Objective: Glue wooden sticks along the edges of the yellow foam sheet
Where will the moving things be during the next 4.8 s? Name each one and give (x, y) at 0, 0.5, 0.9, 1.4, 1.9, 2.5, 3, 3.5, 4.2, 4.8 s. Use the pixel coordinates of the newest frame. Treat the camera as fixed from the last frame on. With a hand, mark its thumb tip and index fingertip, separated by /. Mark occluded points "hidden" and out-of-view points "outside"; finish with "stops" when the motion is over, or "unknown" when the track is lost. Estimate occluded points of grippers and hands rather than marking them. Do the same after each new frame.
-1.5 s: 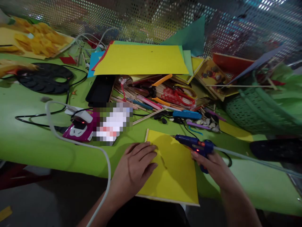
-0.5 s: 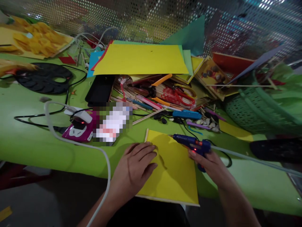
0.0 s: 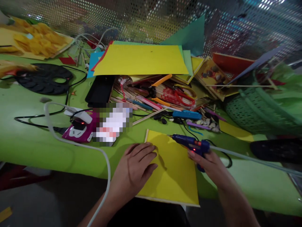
blue hot glue gun: (194, 145) (195, 146) (200, 146) (200, 147) (205, 149) (202, 148) (206, 149) (202, 147) (205, 149) (202, 148)
right hand: (188, 151)/(185, 151) (189, 153)/(187, 153) (193, 154)/(191, 154) (193, 154)/(190, 154) (197, 156)/(194, 156) (194, 155)/(191, 153) (198, 156)/(196, 158) (195, 154)/(192, 154) (198, 155)/(195, 159) (196, 155)/(195, 159)

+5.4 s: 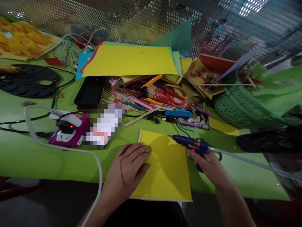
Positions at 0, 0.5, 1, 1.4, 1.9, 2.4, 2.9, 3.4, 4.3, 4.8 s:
blue hot glue gun: (194, 145) (197, 146) (201, 147) (202, 148) (200, 147) (208, 148) (205, 148) (214, 150) stops
right hand: (188, 152)/(189, 157) (191, 152)/(191, 158) (194, 153)/(195, 159) (195, 153)/(196, 160) (192, 152)/(193, 159) (199, 155)/(199, 161) (195, 154)/(197, 160) (203, 155)/(203, 161) stops

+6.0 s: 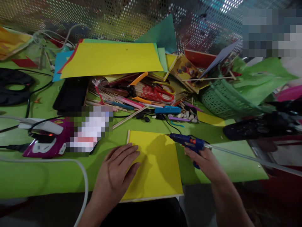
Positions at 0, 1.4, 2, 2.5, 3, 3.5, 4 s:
blue hot glue gun: (191, 143) (195, 143) (228, 139) (217, 136) stops
thin wooden stick: (128, 118) (128, 118) (128, 118) (128, 118) (132, 118) (145, 113) (153, 116)
left hand: (136, 163)/(141, 154) (135, 163)/(141, 154) (134, 161)/(140, 155) (122, 128)/(123, 126) (120, 122)/(121, 121) (130, 123)/(130, 124) (139, 126)/(140, 128)
right hand: (185, 149)/(187, 155) (189, 149)/(190, 156) (230, 139)/(219, 148) unknown

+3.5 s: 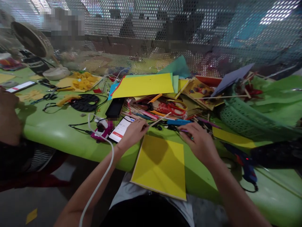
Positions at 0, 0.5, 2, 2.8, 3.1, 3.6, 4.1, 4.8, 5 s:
thin wooden stick: (158, 121) (163, 123) (157, 136) (157, 137) (158, 137) (158, 137) (159, 137) (166, 136) (167, 137)
left hand: (146, 127)/(146, 128) (152, 129)/(153, 131) (142, 132)/(143, 133) (143, 135)/(144, 136) (144, 135)/(144, 136) (143, 135)/(144, 136) (144, 135)/(144, 136) (148, 133)/(149, 132) (149, 137)/(151, 134)
right hand: (183, 132)/(180, 129) (179, 129)/(175, 122) (172, 142)/(168, 142) (170, 141)/(166, 141) (170, 141)/(166, 141) (170, 141)/(167, 142) (170, 140)/(167, 141) (192, 151)/(186, 147) (191, 152)/(185, 146)

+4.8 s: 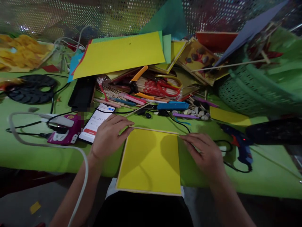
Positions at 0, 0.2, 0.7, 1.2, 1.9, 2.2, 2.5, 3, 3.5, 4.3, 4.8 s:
thin wooden stick: (156, 131) (156, 131) (154, 131) (156, 131) (156, 131) (156, 131) (154, 130) (151, 132) stops
left hand: (131, 128)/(133, 125) (133, 132)/(136, 128) (130, 138)/(134, 132) (134, 139)/(137, 129) (134, 138)/(138, 129) (134, 137)/(137, 128) (121, 130)/(125, 126) (118, 130)/(122, 129) (118, 137)/(122, 135) stops
right hand: (187, 142)/(180, 137) (186, 143)/(179, 136) (176, 148)/(171, 136) (174, 147)/(170, 135) (174, 146)/(170, 134) (174, 146)/(170, 134) (170, 145)/(165, 131) (141, 139)/(136, 129) (139, 140)/(133, 129) (137, 141)/(131, 130) (136, 141)/(129, 129)

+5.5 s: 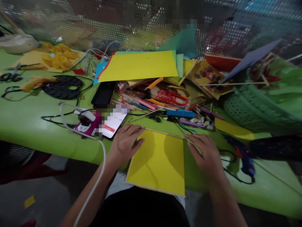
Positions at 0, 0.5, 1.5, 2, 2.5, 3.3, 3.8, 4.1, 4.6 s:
yellow foam sheet with stick edging: (159, 161) (159, 161) (159, 161) (156, 160) (155, 159) (155, 154) (157, 151) (170, 134) (168, 137)
thin wooden stick: (163, 134) (163, 133) (164, 134) (161, 133) (150, 130) (142, 132) (141, 126) (147, 119) (144, 126)
left hand: (142, 139)/(147, 129) (144, 139)/(149, 129) (139, 134)/(142, 126) (133, 145)/(136, 132) (126, 156)/(131, 143) (150, 129)/(149, 127) (158, 123)/(154, 124) (157, 109)/(155, 110) (155, 112)/(154, 112)
right hand: (189, 144)/(183, 134) (184, 146)/(179, 137) (190, 144)/(186, 135) (195, 144)/(192, 135) (192, 153)/(187, 146) (186, 171)/(182, 162) (193, 163)/(193, 151) (212, 131)/(216, 117) (198, 130)/(196, 129)

